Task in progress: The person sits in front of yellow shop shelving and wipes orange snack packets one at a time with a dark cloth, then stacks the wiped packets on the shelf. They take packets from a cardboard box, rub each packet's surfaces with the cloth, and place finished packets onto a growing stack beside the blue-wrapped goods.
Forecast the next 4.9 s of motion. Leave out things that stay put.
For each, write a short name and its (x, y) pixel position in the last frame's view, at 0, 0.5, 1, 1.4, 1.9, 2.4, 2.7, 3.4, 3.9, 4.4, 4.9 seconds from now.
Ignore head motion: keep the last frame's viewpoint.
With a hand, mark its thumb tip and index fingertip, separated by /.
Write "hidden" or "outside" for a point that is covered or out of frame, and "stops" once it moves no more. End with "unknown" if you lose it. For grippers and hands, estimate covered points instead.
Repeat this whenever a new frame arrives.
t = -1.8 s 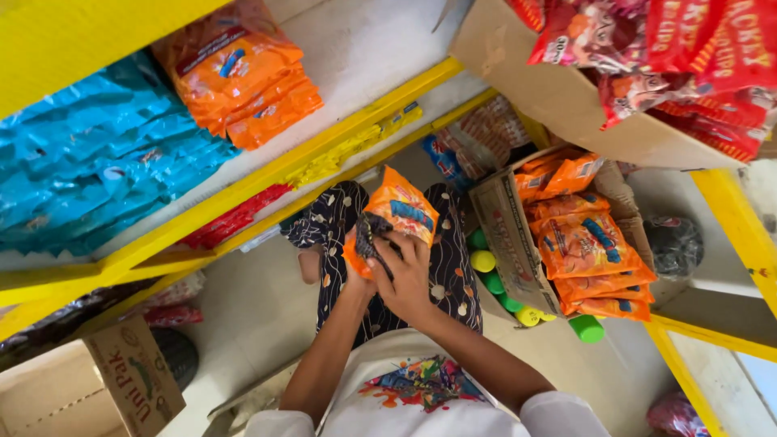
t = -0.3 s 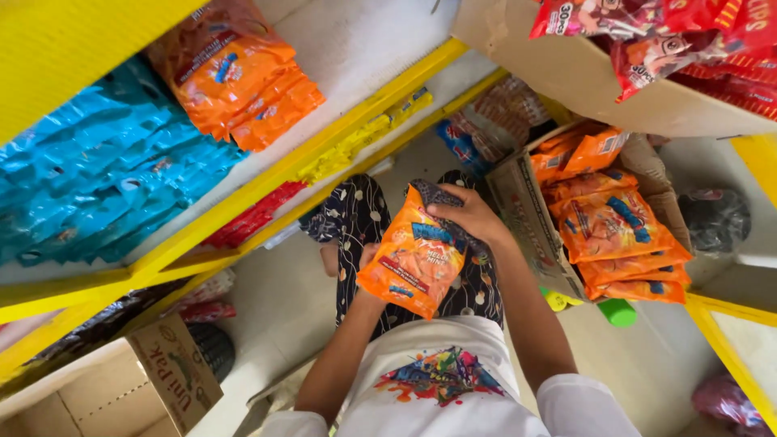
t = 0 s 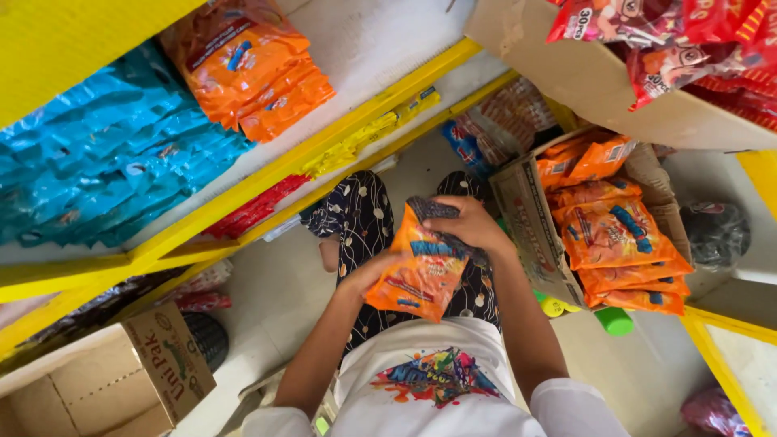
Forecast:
orange snack packet: (419, 265) (404, 222) (387, 205) (378, 200) (379, 195) (390, 212) (385, 219) (390, 227) (407, 244) (392, 239) (403, 254)
dark patterned cloth: (442, 221) (382, 231) (365, 234) (436, 190) (420, 241) (477, 171) (393, 203) (383, 224) (434, 196) (412, 195) (426, 192)
left hand: (405, 252)/(415, 246) (370, 222)/(393, 218) (354, 212)/(380, 203) (345, 204)/(376, 178) (365, 213)/(375, 185) (351, 222)/(378, 202) (343, 224)/(391, 207) (360, 241)/(393, 236) (404, 251)/(410, 229) (370, 226)/(394, 220) (387, 234)/(405, 225)
right hand: (426, 226)/(423, 212) (391, 250)/(391, 227) (375, 262)/(369, 236) (439, 185)/(449, 169) (422, 232)/(425, 222) (483, 178)/(481, 165) (394, 230)/(395, 212) (390, 241)/(392, 227) (431, 210)/(435, 196) (405, 213)/(407, 202) (417, 201)/(423, 189)

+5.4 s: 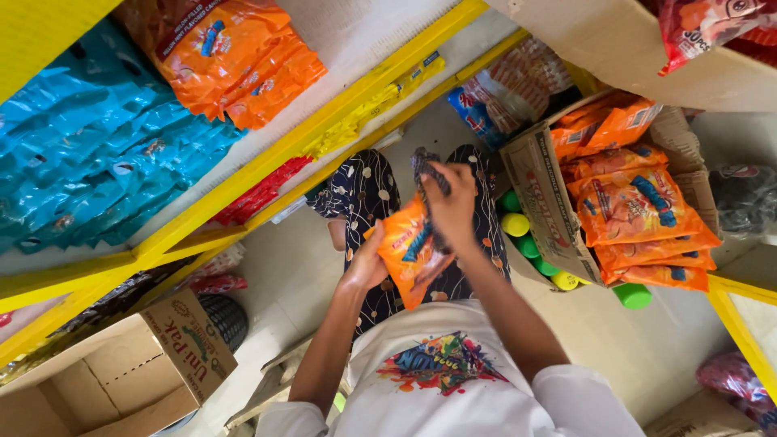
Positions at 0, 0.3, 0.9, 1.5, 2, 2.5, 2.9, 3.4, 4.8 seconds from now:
orange snack packet: (413, 248) (411, 255) (407, 197) (403, 201) (398, 215) (411, 230) (421, 230) (398, 238) (391, 185)
dark patterned cloth: (429, 172) (424, 196) (392, 218) (364, 225) (423, 172) (399, 174) (386, 204) (395, 192) (450, 210)
left hand: (374, 221)/(407, 214) (361, 212)/(399, 205) (371, 224)/(391, 202) (353, 227)/(379, 208) (357, 229)/(388, 204) (379, 232)/(400, 211) (369, 219)/(403, 212) (378, 222)/(406, 210) (372, 234)/(389, 199)
right hand: (424, 182)/(430, 171) (437, 214)/(427, 196) (397, 239)/(405, 205) (370, 249)/(377, 214) (423, 187)/(429, 171) (400, 195)/(404, 176) (386, 220)/(388, 203) (391, 209)/(399, 198) (447, 175)/(427, 174)

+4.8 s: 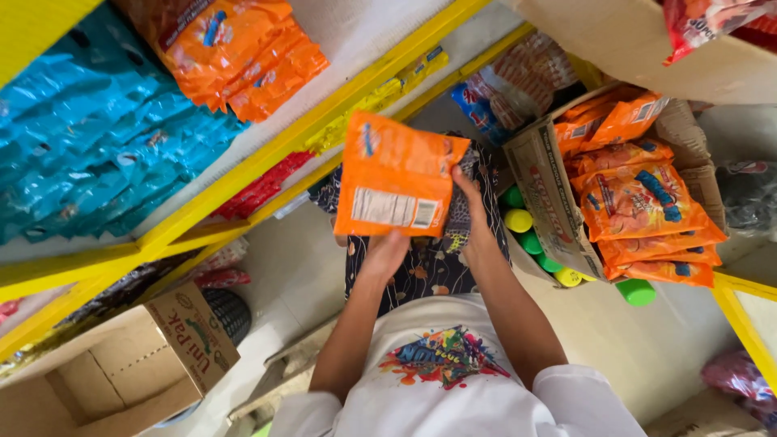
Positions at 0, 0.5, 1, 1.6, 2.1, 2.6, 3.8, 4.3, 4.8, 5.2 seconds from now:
orange snack packet: (398, 177) (381, 183) (380, 187) (394, 189) (403, 204) (413, 206) (411, 201) (423, 208) (420, 199) (426, 197)
dark patterned cloth: (459, 204) (437, 204) (411, 197) (386, 197) (455, 154) (556, 167) (566, 185) stops
left hand: (378, 226)/(396, 191) (391, 209)/(398, 197) (373, 213)/(391, 196) (365, 216)/(396, 199) (362, 216)/(397, 195) (371, 214)/(409, 200) (388, 203)/(400, 193) (414, 232)/(412, 214) (411, 223)/(407, 200) (413, 226)/(412, 210)
right hand: (456, 168)/(435, 167) (427, 199)/(432, 188) (403, 222)/(419, 197) (389, 223)/(392, 201) (461, 159)/(461, 156) (552, 169)/(581, 156) (449, 212)/(448, 192) (444, 210)/(444, 182) (444, 195)/(447, 178) (453, 182)/(451, 173)

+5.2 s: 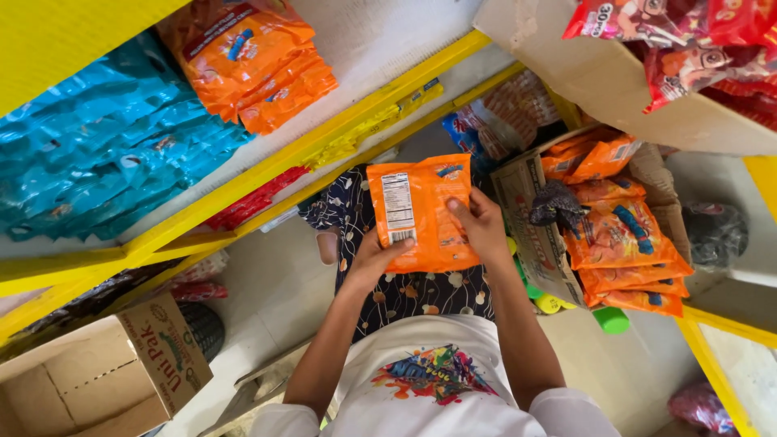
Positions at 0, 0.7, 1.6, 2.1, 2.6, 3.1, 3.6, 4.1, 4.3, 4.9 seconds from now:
orange snack packet: (424, 215) (414, 211) (412, 215) (404, 200) (406, 198) (418, 204) (428, 183) (430, 168) (435, 168) (436, 173)
left hand: (411, 242)/(409, 226) (407, 237)/(408, 224) (401, 233)/(400, 217) (402, 232)/(394, 205) (390, 225)/(392, 204) (392, 228)/(391, 198) (407, 228)/(395, 205) (405, 216)/(394, 194) (402, 219)/(399, 200) (402, 221)/(399, 199)
right hand: (451, 201)/(448, 193) (439, 215)/(444, 188) (439, 243)/(447, 191) (436, 234)/(450, 189) (445, 221)/(444, 203) (438, 221)/(439, 200) (443, 202)/(451, 176) (440, 202)/(451, 179) (444, 202)/(455, 176) (449, 199)/(455, 182)

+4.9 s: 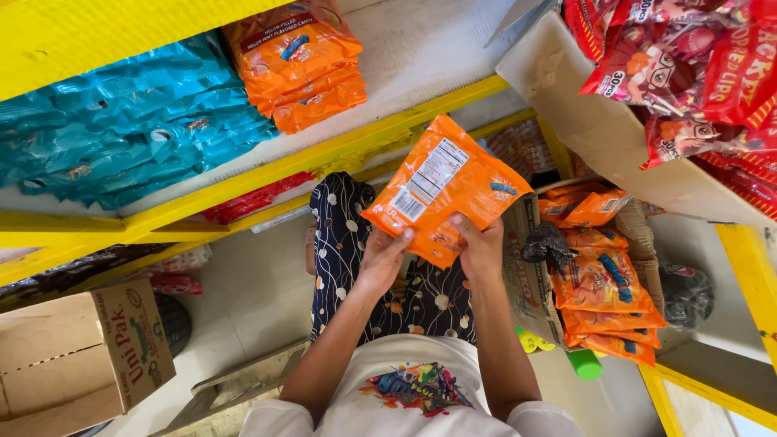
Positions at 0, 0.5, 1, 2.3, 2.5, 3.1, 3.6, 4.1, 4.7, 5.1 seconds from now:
orange snack packet: (446, 191) (439, 202) (454, 208) (427, 246) (418, 241) (414, 239) (413, 224) (421, 221) (406, 211) (408, 214)
left hand: (409, 232)/(407, 212) (397, 251)/(404, 224) (413, 266)/(417, 240) (406, 229)/(408, 217) (396, 222)/(399, 216) (399, 225)/(403, 219) (388, 232)/(391, 216) (402, 240)/(405, 226) (399, 236)/(392, 212) (395, 234)/(385, 205)
right hand: (455, 216)/(462, 202) (470, 214)/(471, 199) (472, 213)/(478, 198) (446, 224)/(449, 217) (457, 216)/(451, 210) (456, 203)/(453, 199) (444, 226)/(444, 217) (454, 212)/(450, 208) (442, 233)/(437, 211) (435, 245)/(432, 218)

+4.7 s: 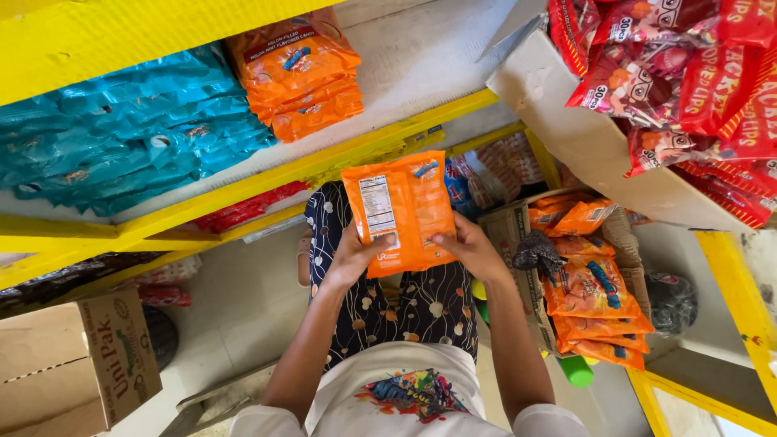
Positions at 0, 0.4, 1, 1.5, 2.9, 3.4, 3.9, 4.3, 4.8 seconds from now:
orange snack packet: (401, 214) (402, 217) (349, 242) (354, 222) (347, 82) (302, 46) (298, 52) (297, 52) (319, 48)
left hand: (393, 238)/(387, 215) (389, 236)/(380, 208) (308, 228)/(348, 209) (285, 206)/(340, 186) (321, 150)/(289, 110) (264, 87)/(237, 43) (265, 100)/(248, 56) (255, 103)/(245, 66) (318, 66)/(295, 29)
right hand: (435, 236)/(431, 214) (429, 248)/(425, 221) (351, 301)/(356, 254) (402, 242)/(396, 222) (386, 93)/(384, 38) outside (319, 9)/(316, 1) (326, 7)/(324, 3) (332, 27)/(345, 16)

